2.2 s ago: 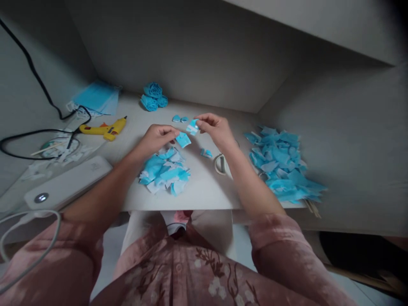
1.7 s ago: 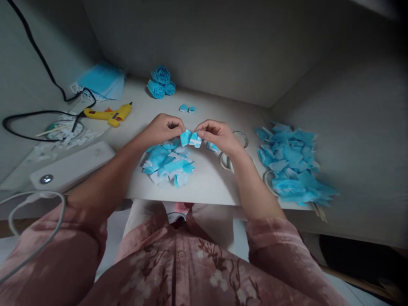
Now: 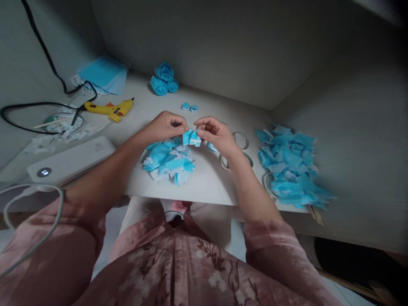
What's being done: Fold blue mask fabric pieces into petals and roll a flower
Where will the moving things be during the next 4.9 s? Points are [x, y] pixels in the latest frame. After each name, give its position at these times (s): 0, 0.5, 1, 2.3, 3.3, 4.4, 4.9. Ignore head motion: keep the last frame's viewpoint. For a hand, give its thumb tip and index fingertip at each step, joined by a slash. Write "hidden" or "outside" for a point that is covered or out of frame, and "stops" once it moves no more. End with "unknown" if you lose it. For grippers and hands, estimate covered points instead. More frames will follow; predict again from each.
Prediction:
blue mask fabric square: [187, 138] [188, 138] [193, 132] [196, 126] [195, 129] [193, 117] [196, 117]
blue mask fabric square with white edge: [195, 139] [193, 139] [196, 133] [197, 127] [198, 130] [195, 118] [198, 118]
left hand: [188, 129]/[184, 135] [189, 131]/[186, 135] [197, 123]/[193, 138] [194, 131]/[187, 132] [192, 129]/[186, 130] [193, 122]/[184, 125] [189, 117]/[184, 119]
right hand: [196, 132]/[194, 125] [193, 133]/[191, 125] [197, 125]/[193, 113] [194, 123]/[198, 106] [209, 114]/[202, 110] [198, 123]/[196, 129] [197, 124]/[199, 131]

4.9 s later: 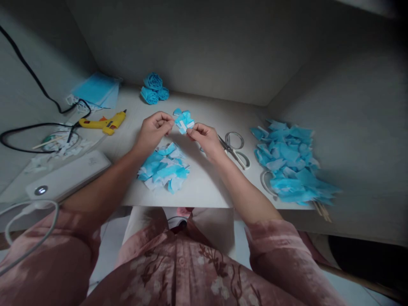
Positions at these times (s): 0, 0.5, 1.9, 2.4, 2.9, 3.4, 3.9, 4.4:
left hand: [176, 124]/[173, 126] [182, 132]/[181, 132] [178, 133]/[180, 131] [178, 131]/[179, 132] [180, 130]/[177, 130] [182, 132]/[176, 133] [179, 129]/[177, 130] [175, 121]/[173, 123]
right hand: [185, 129]/[189, 136] [184, 129]/[187, 135] [185, 132]/[186, 138] [185, 132]/[185, 137] [184, 134]/[184, 138] [179, 131]/[182, 117] [186, 129]/[181, 123] [186, 129]/[186, 133]

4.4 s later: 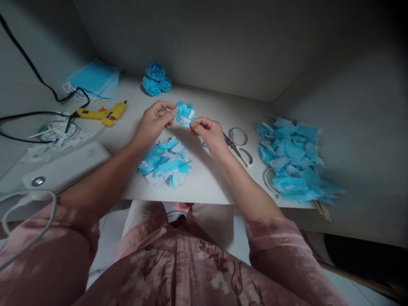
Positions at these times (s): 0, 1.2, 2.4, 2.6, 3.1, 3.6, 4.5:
blue mask fabric square: [184, 115] [189, 122] [186, 117] [188, 118] [185, 118] [197, 110] [188, 115]
blue mask fabric square with white edge: [186, 116] [190, 122] [187, 118] [189, 118] [187, 119] [200, 111] [190, 116]
left hand: [178, 113]/[175, 116] [179, 128]/[183, 127] [182, 124]/[183, 123] [182, 127]/[183, 126] [175, 124]/[177, 125] [96, 91]/[96, 91] [64, 107]/[66, 96]
right hand: [189, 123]/[189, 127] [187, 129]/[187, 133] [188, 128]/[188, 132] [188, 128]/[188, 132] [190, 127]/[191, 131] [199, 118]/[200, 123] [190, 123]/[192, 129]

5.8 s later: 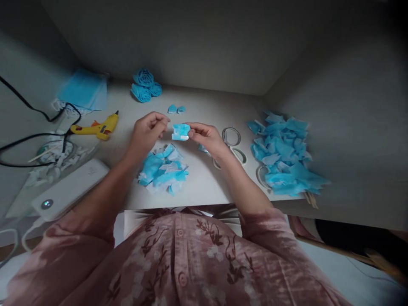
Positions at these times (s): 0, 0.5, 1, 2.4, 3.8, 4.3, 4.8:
left hand: [168, 124]/[169, 126] [177, 136]/[179, 137] [178, 138]/[178, 138] [178, 134]/[174, 136] [174, 127]/[176, 131] [175, 136]/[178, 135] [176, 137]/[177, 137]
right hand: [186, 132]/[181, 127] [183, 132]/[178, 126] [181, 134]/[176, 126] [183, 132]/[179, 125] [184, 134]/[188, 139] [183, 134]/[183, 138] [182, 137]/[180, 141]

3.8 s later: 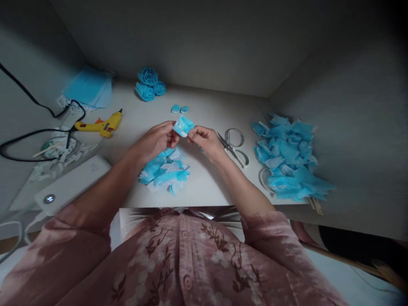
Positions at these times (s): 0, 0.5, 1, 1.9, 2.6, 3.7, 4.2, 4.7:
left hand: [176, 126]/[178, 130] [177, 135]/[180, 135] [178, 136]/[179, 137] [178, 133]/[177, 137] [180, 136]/[175, 137] [180, 135]/[177, 139] [176, 133]/[171, 137] [179, 136]/[172, 141]
right hand: [187, 134]/[190, 139] [185, 134]/[185, 137] [184, 136]/[181, 140] [185, 134]/[186, 139] [184, 132]/[181, 128] [184, 135]/[181, 123] [188, 132]/[187, 135] [183, 137]/[184, 140]

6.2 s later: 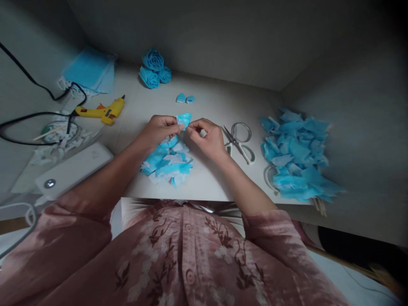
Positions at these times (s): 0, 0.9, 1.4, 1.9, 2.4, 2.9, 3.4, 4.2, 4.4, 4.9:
blue mask fabric square: [184, 120] [180, 115] [180, 115] [187, 126] [191, 122] [195, 115] [195, 116] [209, 105] [210, 105] [207, 123]
blue mask fabric square with white edge: [185, 120] [183, 116] [182, 116] [189, 127] [193, 123] [197, 116] [196, 117] [210, 106] [212, 106] [208, 124]
left hand: [185, 126]/[178, 132] [181, 122]/[174, 127] [182, 122]/[174, 127] [185, 133]/[179, 135] [186, 128]/[185, 116] [187, 122]/[182, 113] [192, 129]/[193, 131] [39, 142]/[49, 144] [38, 132]/[45, 139] [62, 134]/[58, 114]
right hand: [190, 129]/[188, 133] [197, 122]/[195, 127] [200, 115]/[194, 117] [190, 129]/[186, 115] [192, 121]/[189, 109] [197, 115]/[195, 104] [195, 120]/[193, 107] [210, 109]/[212, 98] [212, 109]/[214, 98] [211, 125]/[209, 111]

